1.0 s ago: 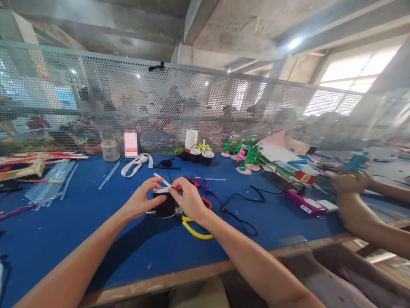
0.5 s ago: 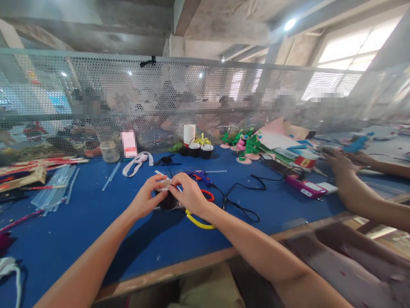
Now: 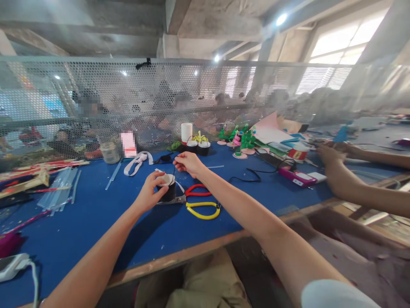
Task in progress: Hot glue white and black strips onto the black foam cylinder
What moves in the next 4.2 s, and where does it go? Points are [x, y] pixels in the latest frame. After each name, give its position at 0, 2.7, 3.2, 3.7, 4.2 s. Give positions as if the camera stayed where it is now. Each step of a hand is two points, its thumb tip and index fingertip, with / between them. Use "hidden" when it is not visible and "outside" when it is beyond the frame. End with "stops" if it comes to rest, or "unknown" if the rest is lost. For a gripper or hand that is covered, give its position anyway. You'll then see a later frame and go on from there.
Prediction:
left hand: [167, 186]/[166, 187] [160, 180]/[158, 183] stops
right hand: [174, 158]/[177, 158] [178, 182]/[180, 185] [177, 182]/[180, 184] stops

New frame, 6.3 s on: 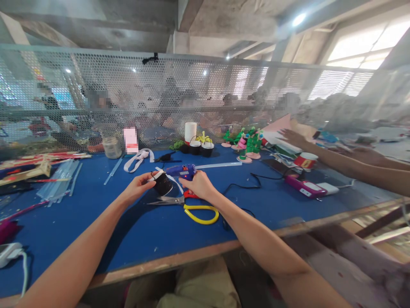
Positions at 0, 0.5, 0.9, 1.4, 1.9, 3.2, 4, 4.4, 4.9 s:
blue hot glue gun: [183, 171] [183, 171] [179, 174] [184, 169] [198, 155] [193, 168] stops
left hand: [158, 182]/[155, 184] [158, 182]/[154, 184] [157, 182]/[154, 184] [159, 182]/[154, 184] [158, 182]/[153, 184] [164, 189]/[165, 185] [163, 181]/[165, 178] [162, 181]/[164, 178] [161, 182]/[158, 186]
right hand: [180, 179]/[185, 187] [180, 179]/[184, 187] [178, 182]/[183, 189] [181, 178]/[185, 185] [195, 160]/[197, 161] [153, 177]/[160, 183] [174, 173]/[172, 172] [175, 173]/[173, 173] [173, 174]/[175, 174]

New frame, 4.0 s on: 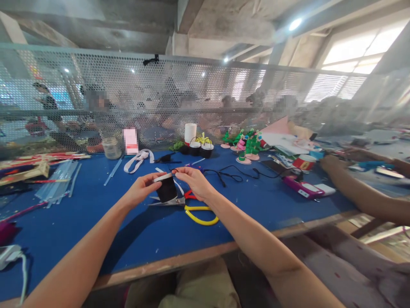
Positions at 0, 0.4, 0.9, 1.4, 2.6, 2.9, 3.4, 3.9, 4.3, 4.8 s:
blue hot glue gun: [196, 169] [196, 169] [196, 169] [196, 169] [196, 169] [189, 167] [195, 148] [181, 170] [177, 174] [176, 174]
left hand: [165, 182]/[166, 179] [164, 182]/[165, 179] [163, 183]/[160, 187] [162, 185]/[164, 183] [162, 179]/[158, 183] stops
right hand: [175, 174]/[173, 173] [176, 174]/[175, 174] [175, 175]/[176, 176] [175, 178]/[177, 179] [194, 158]/[194, 158] [194, 171]/[193, 168] [191, 164]/[191, 163] [179, 180]/[181, 184] [176, 183]/[179, 187] [177, 183]/[180, 186]

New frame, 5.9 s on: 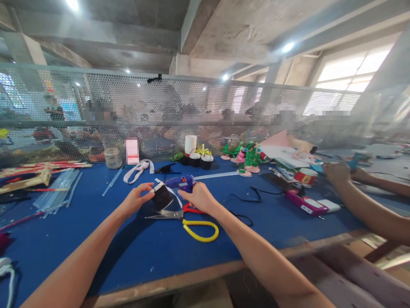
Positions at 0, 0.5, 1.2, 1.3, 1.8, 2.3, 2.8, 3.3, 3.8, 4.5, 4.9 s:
blue hot glue gun: [181, 182] [182, 182] [178, 186] [180, 184] [183, 180] [183, 181] [184, 181] [184, 180] [195, 175] [201, 185] [201, 185]
left hand: [157, 192]/[153, 196] [158, 192]/[156, 196] [158, 192]/[154, 198] [157, 192]/[154, 198] [158, 193]/[155, 198] [158, 192]/[155, 198] [158, 192]/[155, 197] [158, 193]/[155, 197] [160, 194]/[155, 196] [163, 199]/[165, 203] [162, 197]/[160, 198]
right hand: [180, 191]/[185, 199] [180, 192]/[186, 199] [177, 195]/[183, 202] [178, 194]/[184, 200] [181, 191]/[187, 198] [182, 190]/[188, 199] [181, 191]/[188, 198] [182, 189]/[188, 197] [197, 177]/[199, 184] [167, 194]/[165, 196] [174, 189]/[176, 193]

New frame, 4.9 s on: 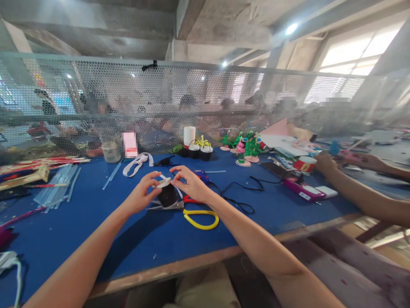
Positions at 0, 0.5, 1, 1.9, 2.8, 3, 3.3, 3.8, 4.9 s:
black foam cylinder with white trim: [167, 193] [168, 198] [167, 198] [167, 198] [164, 191] [163, 191] [162, 190] [161, 191] [176, 201]
blue hot glue gun: [199, 175] [199, 175] [199, 175] [199, 175] [199, 175] [199, 175] [199, 175] [197, 174] [184, 162]
left hand: [161, 188]/[160, 190] [164, 190]/[159, 195] [160, 191]/[159, 194] [168, 193]/[165, 194] [165, 186]/[160, 189] [164, 184]/[159, 189] [161, 183]/[156, 189] [159, 187]/[158, 188] [171, 193]/[167, 199]
right hand: [173, 181]/[175, 184] [173, 183]/[178, 186] [173, 185]/[178, 187] [171, 188]/[175, 191] [180, 175]/[181, 175] [192, 164]/[196, 169] [199, 161]/[204, 165] [200, 180]/[206, 179] [180, 173]/[179, 171]

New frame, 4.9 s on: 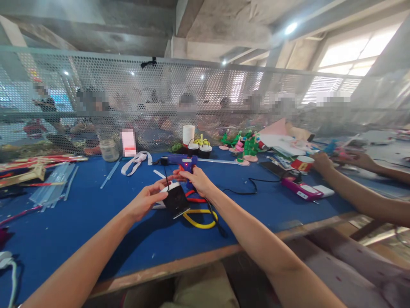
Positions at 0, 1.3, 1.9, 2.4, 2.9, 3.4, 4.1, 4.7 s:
black foam cylinder with white trim: [175, 200] [160, 188] stops
blue hot glue gun: [184, 161] [176, 177] [177, 176] [177, 176] [180, 173] [179, 174] [180, 173] [176, 177]
left hand: [170, 192]/[165, 198] [158, 183]/[154, 187] stops
right hand: [179, 172]/[178, 170] [175, 185]/[174, 187] [177, 184]/[177, 188] [177, 185]/[183, 192] [179, 184]/[184, 191] [178, 185]/[184, 192] [179, 183]/[184, 190] [176, 187]/[180, 192]

